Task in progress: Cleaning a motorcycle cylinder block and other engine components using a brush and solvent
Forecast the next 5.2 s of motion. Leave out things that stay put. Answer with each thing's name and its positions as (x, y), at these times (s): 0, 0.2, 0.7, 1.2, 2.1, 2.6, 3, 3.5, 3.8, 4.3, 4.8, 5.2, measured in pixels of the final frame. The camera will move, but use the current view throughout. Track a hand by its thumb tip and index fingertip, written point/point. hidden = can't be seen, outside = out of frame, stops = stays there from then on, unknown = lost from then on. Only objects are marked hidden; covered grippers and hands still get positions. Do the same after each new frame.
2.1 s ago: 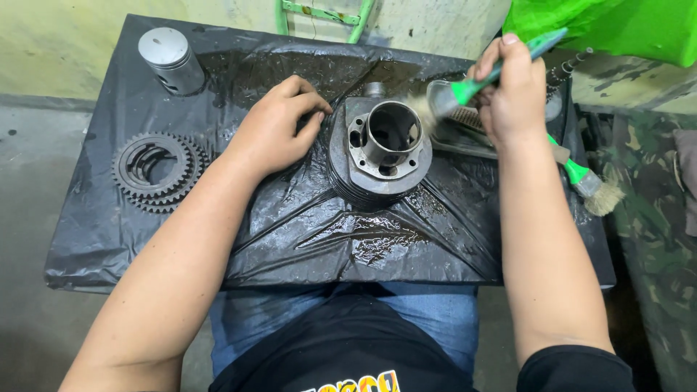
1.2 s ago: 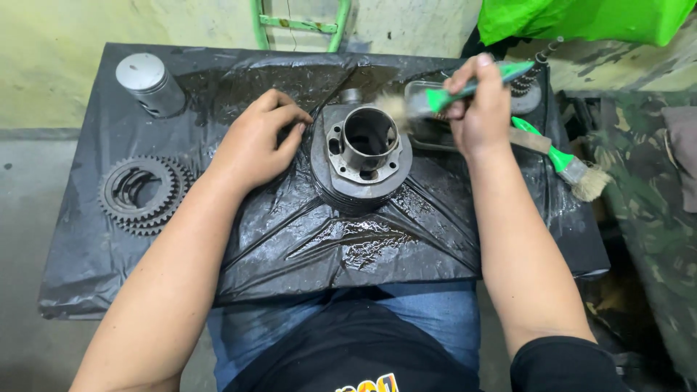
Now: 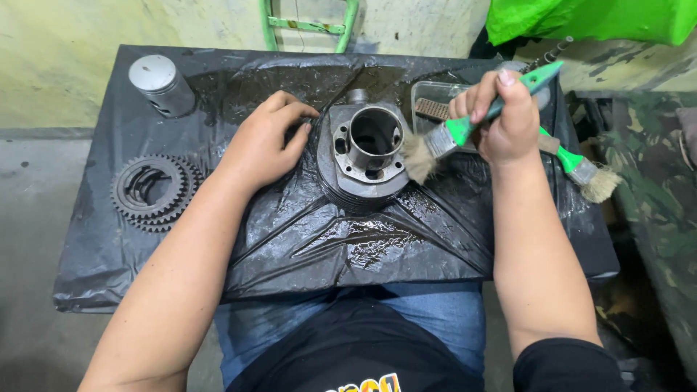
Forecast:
green and blue handled paintbrush: (470, 123) (456, 104) (463, 128) (462, 113) (472, 111) (487, 100) (461, 115) (457, 110) (463, 127) (456, 127) (455, 112) (441, 98)
right hand: (501, 75)/(483, 116) (487, 72)/(460, 104) (497, 81)/(470, 127) (502, 69)/(473, 106) (521, 66)/(489, 105) (543, 61)/(506, 97) (506, 69)/(479, 104) (500, 71)/(467, 105) (499, 70)/(474, 116) (492, 84)/(466, 123) (496, 70)/(458, 103) (481, 66)/(448, 91)

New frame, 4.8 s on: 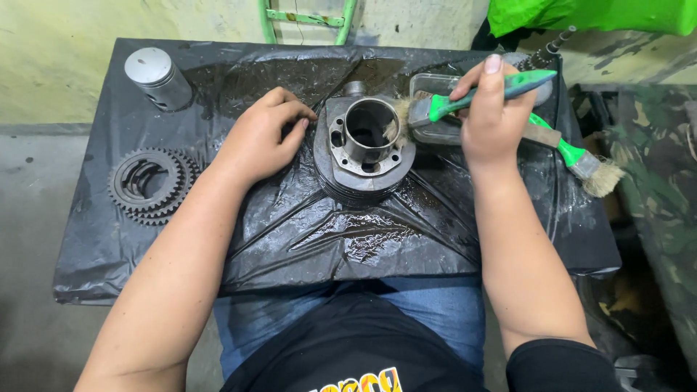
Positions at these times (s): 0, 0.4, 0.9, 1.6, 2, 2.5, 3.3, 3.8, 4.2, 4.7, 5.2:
green and blue handled paintbrush: (453, 103) (440, 90) (463, 106) (460, 117) (462, 121) (463, 121) (462, 126) (453, 103) (468, 125) (462, 117) (458, 112)
right hand: (495, 60)/(456, 94) (480, 56)/(447, 82) (507, 59)/(478, 95) (497, 71)/(473, 111) (502, 69)/(471, 111) (502, 76)/(477, 114) (502, 78)/(475, 123) (488, 75)/(456, 100) (503, 73)/(482, 119) (496, 73)/(473, 116) (490, 76)/(467, 111)

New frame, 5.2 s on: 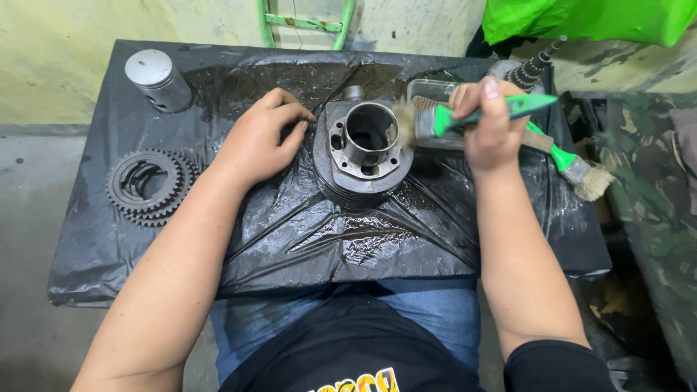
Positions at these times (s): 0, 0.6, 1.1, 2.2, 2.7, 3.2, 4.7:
green and blue handled paintbrush: (455, 118) (462, 119) (466, 117) (444, 160) (393, 164) (362, 168) (371, 181)
right hand: (486, 83)/(463, 117) (498, 71)/(475, 108) (508, 76)/(479, 109) (453, 139)/(451, 153) (388, 129)/(410, 168) (352, 142)/(371, 175) (364, 157)/(379, 191)

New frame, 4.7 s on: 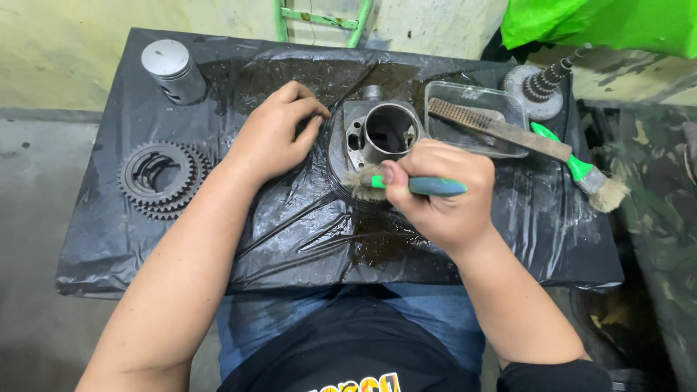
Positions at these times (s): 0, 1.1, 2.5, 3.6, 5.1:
green and blue handled paintbrush: (392, 183) (411, 171) (477, 131) hidden (370, 69)
right hand: (387, 159)/(400, 194) (404, 143)/(426, 179) (501, 89)/(475, 122) unknown

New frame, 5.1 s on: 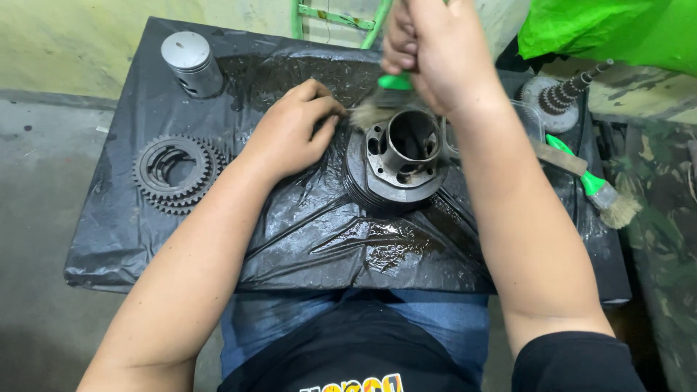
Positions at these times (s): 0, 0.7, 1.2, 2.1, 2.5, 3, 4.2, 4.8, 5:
green and blue handled paintbrush: (399, 76) (392, 79) (422, 85) (418, 86) (416, 83) (446, 71) (368, 115) (335, 128) (340, 114)
left hand: (335, 121)/(340, 114) (336, 124)/(340, 115) (337, 126)/(345, 120) (338, 127)/(347, 121) (336, 124)/(346, 117) (337, 125)/(346, 120) (335, 127)/(346, 119) (329, 126)/(344, 91) (334, 129)/(349, 99)
right hand: outside/(414, 38) outside/(422, 48) outside/(425, 44) outside/(423, 45) outside/(425, 23) outside/(471, 8) (333, 46)/(375, 79) (270, 130)/(285, 151) (278, 108)/(309, 127)

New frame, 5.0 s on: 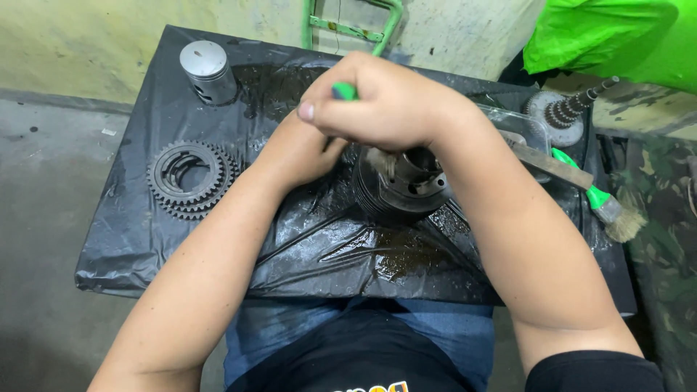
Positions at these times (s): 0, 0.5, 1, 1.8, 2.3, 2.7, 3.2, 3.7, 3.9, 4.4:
green and blue handled paintbrush: (359, 123) (357, 131) (325, 146) (344, 125) (367, 149) (328, 136) (330, 133) (323, 145) (342, 162) (345, 165)
left hand: (348, 137)/(363, 107) (350, 145)/(356, 119) (358, 154)/(348, 124) (313, 169)/(310, 152) (314, 175)/(313, 162) (338, 138)/(336, 126) (338, 126)/(338, 120) (345, 148)/(345, 144) (341, 147)/(337, 143) (340, 132)/(337, 119)
right hand: (300, 115)/(329, 134) (298, 134)/(307, 145) (283, 154)/(299, 168) (296, 118)/(320, 140) (308, 116)/(340, 146) (279, 155)/(290, 164) (278, 153)/(305, 163) (267, 168)/(297, 177) (278, 171)/(316, 197) (281, 166)/(319, 193)

